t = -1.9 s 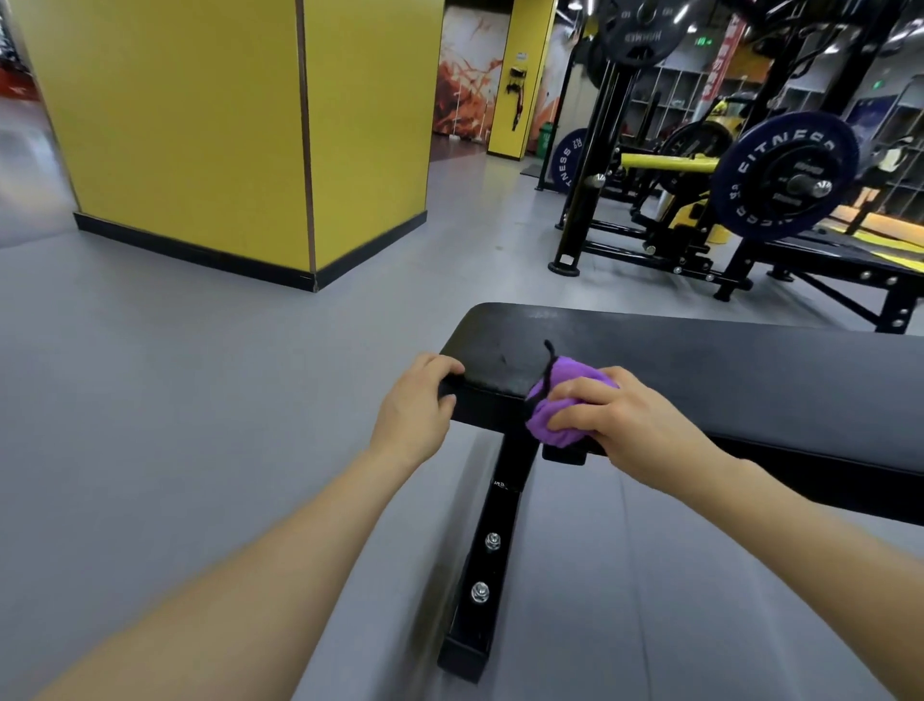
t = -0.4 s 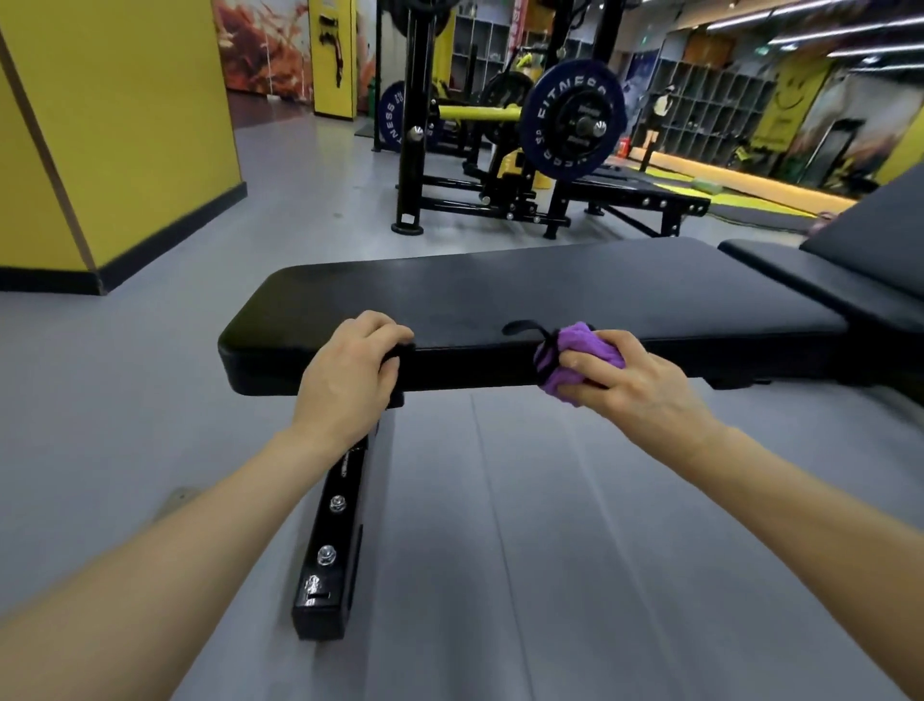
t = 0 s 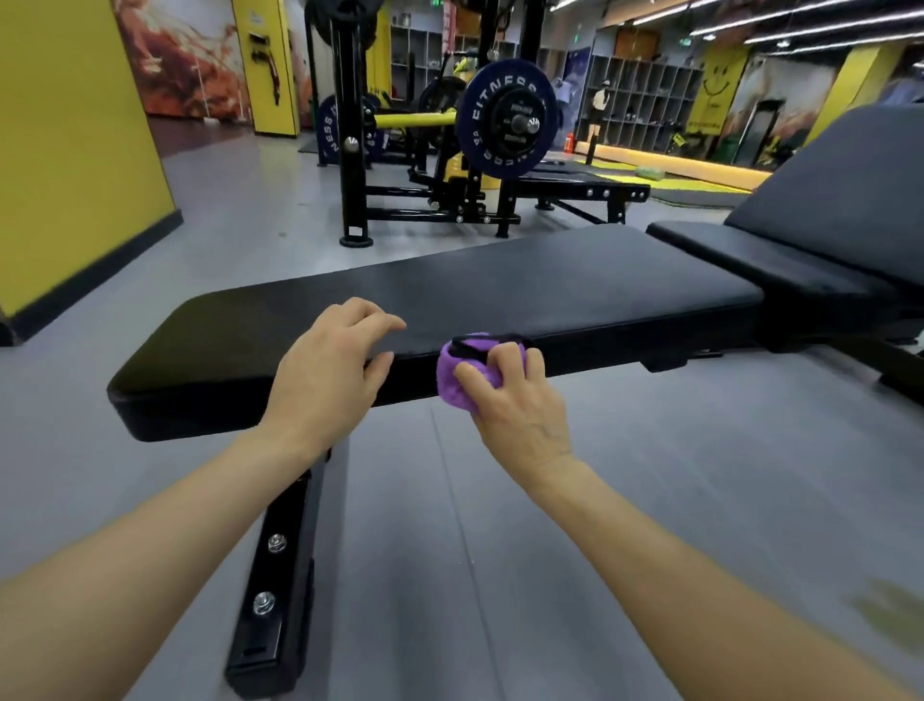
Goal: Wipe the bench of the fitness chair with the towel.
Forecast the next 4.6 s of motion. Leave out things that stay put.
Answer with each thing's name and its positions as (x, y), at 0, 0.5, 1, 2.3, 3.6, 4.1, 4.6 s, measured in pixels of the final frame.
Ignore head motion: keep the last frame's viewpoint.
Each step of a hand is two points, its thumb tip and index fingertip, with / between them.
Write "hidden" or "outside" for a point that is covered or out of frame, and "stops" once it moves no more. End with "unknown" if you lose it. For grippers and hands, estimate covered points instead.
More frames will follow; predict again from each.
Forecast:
purple towel with black trim: (474, 370) (682, 313) (760, 283) (898, 304) outside outside (902, 335)
left hand: (387, 346)/(399, 318) (533, 329)/(545, 305) (662, 306)/(673, 285) (807, 280)/(808, 280) outside outside (912, 308)/outside
right hand: (485, 397)/(471, 367) (667, 343)/(687, 313) (748, 305)/(771, 279) (874, 321)/(900, 296) outside outside (902, 360)/(912, 335)

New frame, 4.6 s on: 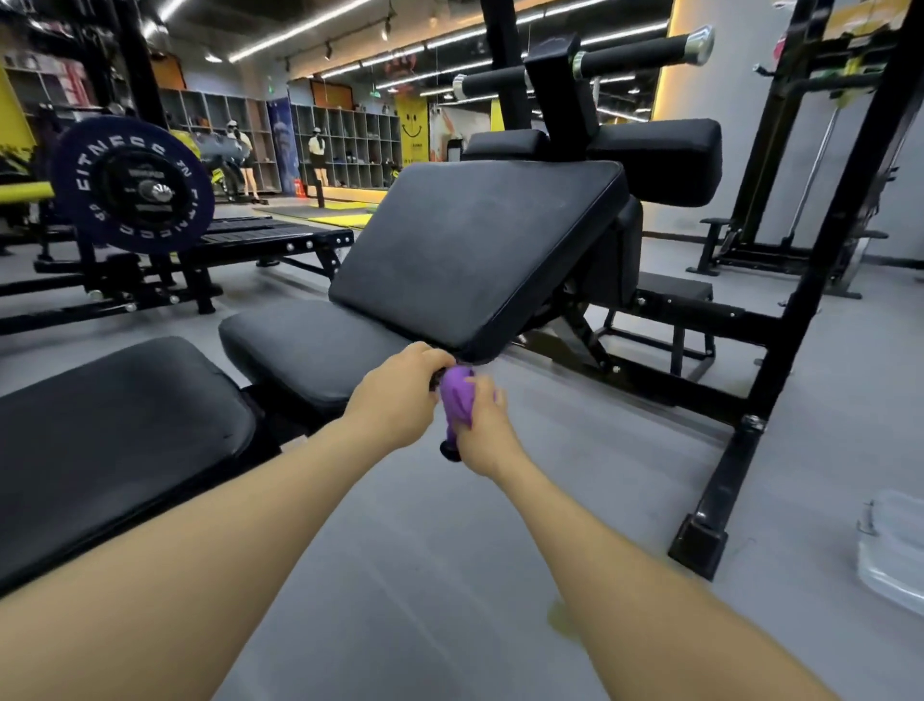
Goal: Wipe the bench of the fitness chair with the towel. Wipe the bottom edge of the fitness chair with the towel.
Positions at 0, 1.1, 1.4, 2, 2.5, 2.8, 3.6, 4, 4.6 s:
purple towel with black trim: (456, 397) outside outside outside outside outside outside outside outside
left hand: (432, 385)/(453, 357) outside unknown
right hand: (460, 424)/(465, 393) outside outside outside outside outside outside outside unknown

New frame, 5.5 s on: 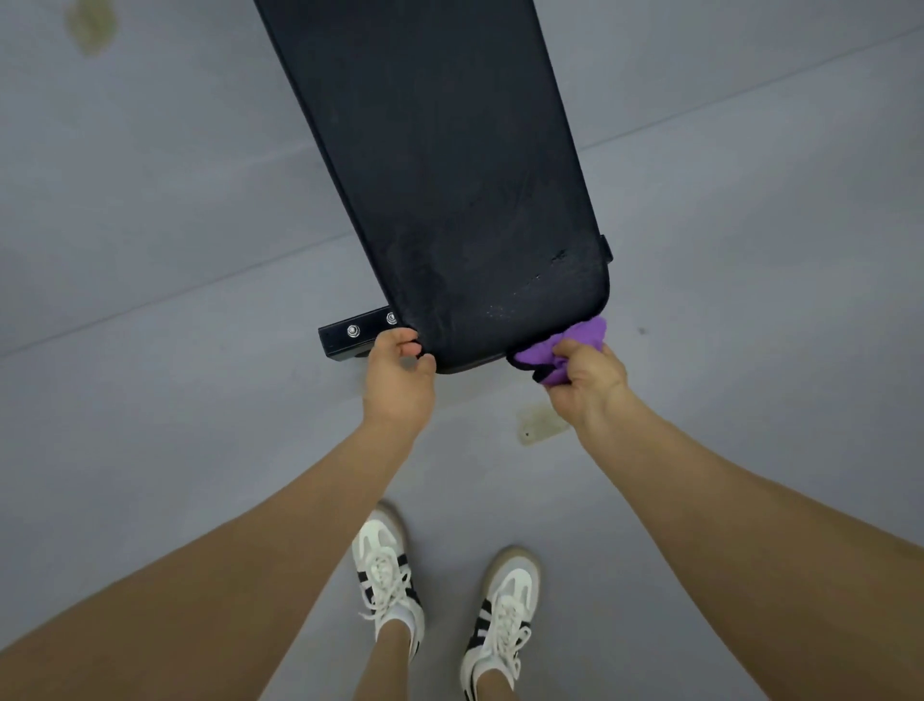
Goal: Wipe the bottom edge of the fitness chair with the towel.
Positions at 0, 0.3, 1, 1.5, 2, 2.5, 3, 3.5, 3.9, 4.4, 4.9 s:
purple towel with black trim: (563, 350) (459, 392) (179, 161) (216, 11) outside outside (275, 57) (315, 168) outside outside outside
left hand: (419, 349)/(412, 330) (380, 346)/(382, 337) (155, 104)/(202, 126) outside outside outside (262, 17)/(270, 34) (312, 136)/(317, 152) outside outside outside
right hand: (552, 362)/(562, 340) (458, 400)/(462, 383) (172, 171)/(139, 130) outside outside outside outside outside outside outside outside

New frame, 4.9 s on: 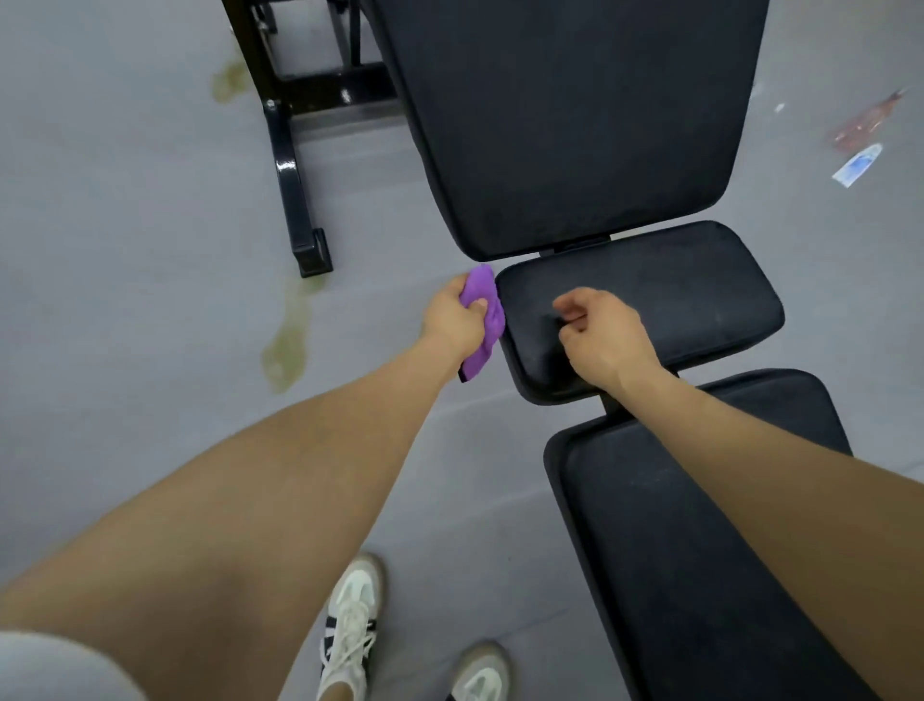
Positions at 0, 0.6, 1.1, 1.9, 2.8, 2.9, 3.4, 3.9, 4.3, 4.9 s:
purple towel with black trim: (482, 318) (497, 417) (651, 381) (543, 443) (487, 316) (463, 254) outside (327, 43) (384, 73) (399, 198)
left hand: (475, 298)/(480, 279) (502, 385)/(511, 387) (518, 354)/(519, 352) (496, 363)/(500, 354) (431, 299)/(436, 305) (407, 250)/(415, 258) (312, 51)/(328, 64) (315, 25)/(344, 28) (361, 104)/(383, 97) (382, 145)/(413, 154)
right hand: (575, 324)/(557, 301) (535, 388)/(529, 373) (665, 374)/(683, 362) (540, 429)/(546, 424) (511, 307)/(501, 275) (485, 244)/(472, 214) outside (374, 26)/(355, 19) (392, 93)/(395, 87) (440, 209)/(426, 205)

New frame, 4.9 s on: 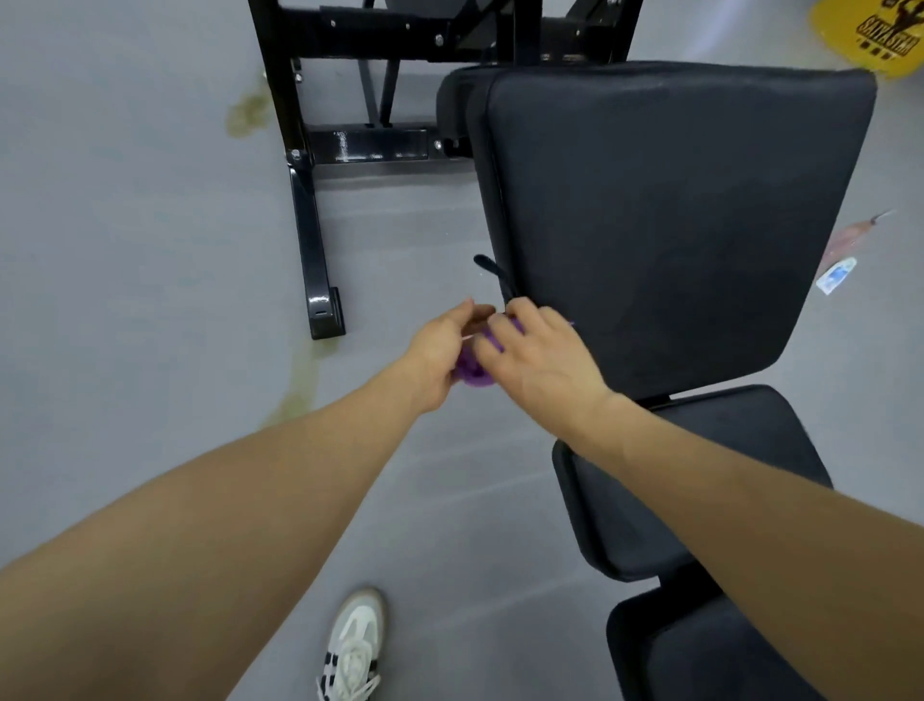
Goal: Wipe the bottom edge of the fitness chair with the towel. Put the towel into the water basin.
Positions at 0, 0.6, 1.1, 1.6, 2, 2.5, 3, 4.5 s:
purple towel with black trim: (484, 356) (562, 457) outside hidden hidden hidden hidden outside
left hand: (474, 303)/(502, 313) (519, 384)/(528, 393) outside unknown
right hand: (528, 375)/(512, 365) (607, 485)/(593, 451) outside unknown

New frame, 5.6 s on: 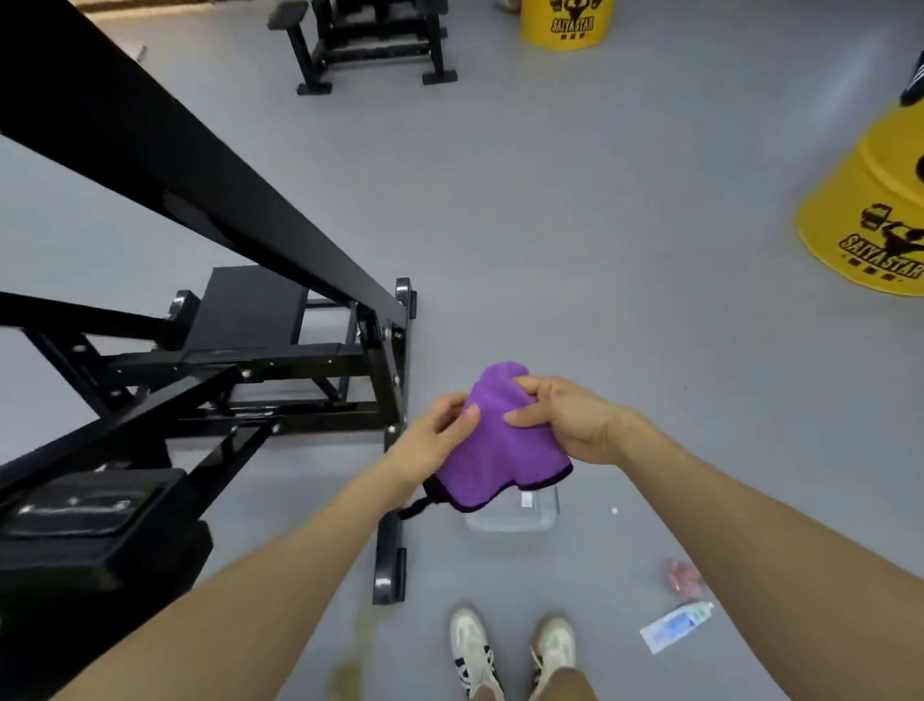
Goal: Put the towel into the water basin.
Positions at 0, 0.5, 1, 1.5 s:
purple towel with black trim: (495, 441) (477, 453) (478, 464) (476, 470)
left hand: (479, 410)/(482, 405) (473, 455)/(475, 447) (463, 475)/(457, 469) (458, 490)/(463, 472)
right hand: (502, 425)/(481, 404) (483, 435)/(474, 427) (493, 454)/(494, 441) (489, 465)/(481, 457)

